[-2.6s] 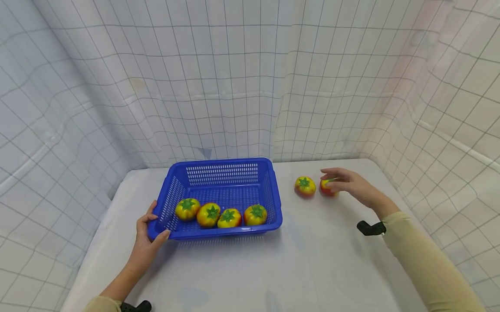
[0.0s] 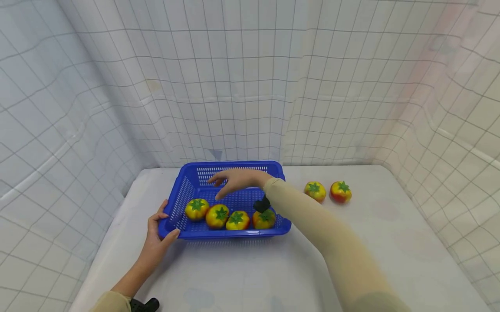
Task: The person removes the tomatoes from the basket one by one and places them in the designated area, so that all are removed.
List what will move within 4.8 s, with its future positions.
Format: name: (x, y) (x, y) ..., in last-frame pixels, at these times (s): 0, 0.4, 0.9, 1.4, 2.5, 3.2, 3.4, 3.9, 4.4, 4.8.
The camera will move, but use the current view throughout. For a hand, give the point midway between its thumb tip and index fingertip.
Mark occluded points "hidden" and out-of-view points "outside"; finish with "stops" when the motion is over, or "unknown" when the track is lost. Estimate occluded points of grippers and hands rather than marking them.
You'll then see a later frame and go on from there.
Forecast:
yellow-red tomato: (197, 209) (197, 209) (197, 209) (196, 209) (199, 204) (199, 199) (198, 200) (199, 198) (204, 188) (212, 182)
right hand: (203, 191) (196, 196) (191, 203) (189, 208) (191, 203) (192, 199) (193, 199) (191, 198) (196, 189) (204, 182)

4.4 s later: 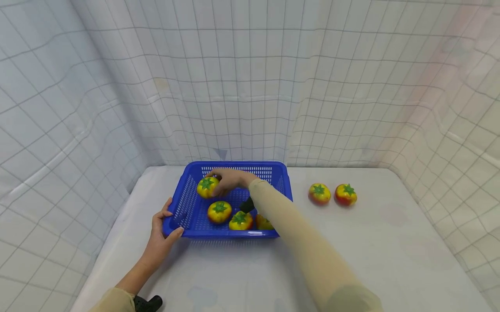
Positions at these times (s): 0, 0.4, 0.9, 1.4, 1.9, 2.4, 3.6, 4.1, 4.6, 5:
yellow-red tomato: (209, 187) (217, 182) (233, 178) (250, 174) (275, 169) (296, 167) (344, 169) (360, 173) (371, 179) (376, 184)
right hand: (201, 188) (209, 181) (225, 177) (243, 174) (267, 169) (288, 167) (337, 168) (352, 172) (363, 178) (367, 184)

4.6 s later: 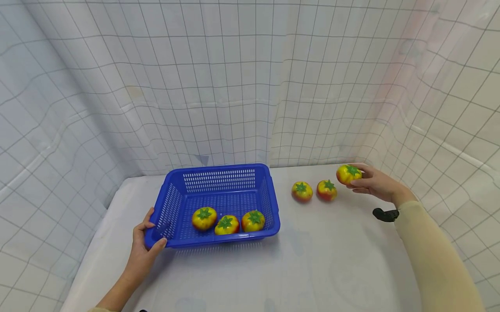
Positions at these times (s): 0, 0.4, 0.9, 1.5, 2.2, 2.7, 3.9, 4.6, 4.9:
yellow-red tomato: (348, 174) (353, 179) (353, 184) (351, 187) stops
right hand: (341, 174) (345, 179) (346, 185) (344, 187) (343, 188) (343, 188) (356, 188) (345, 171) (323, 169)

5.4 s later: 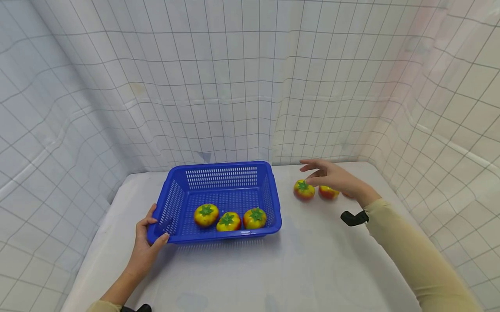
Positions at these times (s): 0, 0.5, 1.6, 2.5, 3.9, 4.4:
right hand: (295, 172) (265, 175) (215, 186) (203, 202) (198, 214) (198, 215)

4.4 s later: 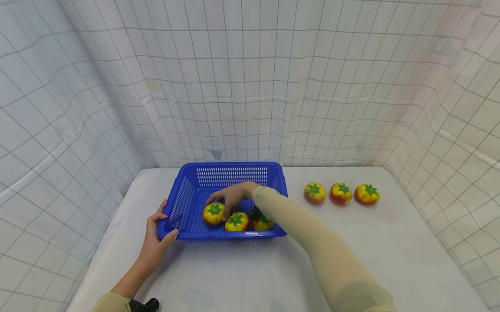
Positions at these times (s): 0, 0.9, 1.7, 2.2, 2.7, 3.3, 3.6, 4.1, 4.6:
yellow-red tomato: (215, 213) (219, 200) (240, 181) (266, 174) (285, 175) (306, 182) (313, 187) (318, 201) (319, 215)
right hand: (207, 213) (211, 199) (232, 180) (257, 174) (276, 174) (296, 180) (304, 185) (310, 201) (310, 213)

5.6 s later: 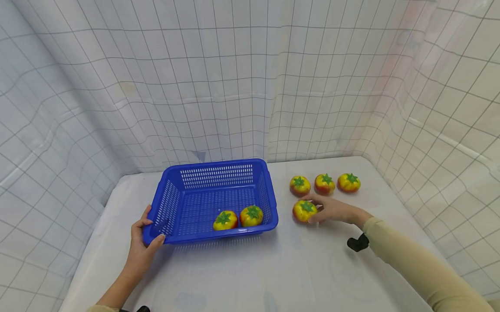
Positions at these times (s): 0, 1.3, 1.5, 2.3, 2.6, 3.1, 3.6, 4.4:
right hand: (296, 211) (296, 211) (297, 211) (306, 212) (310, 205) (310, 191) (298, 183) (255, 180)

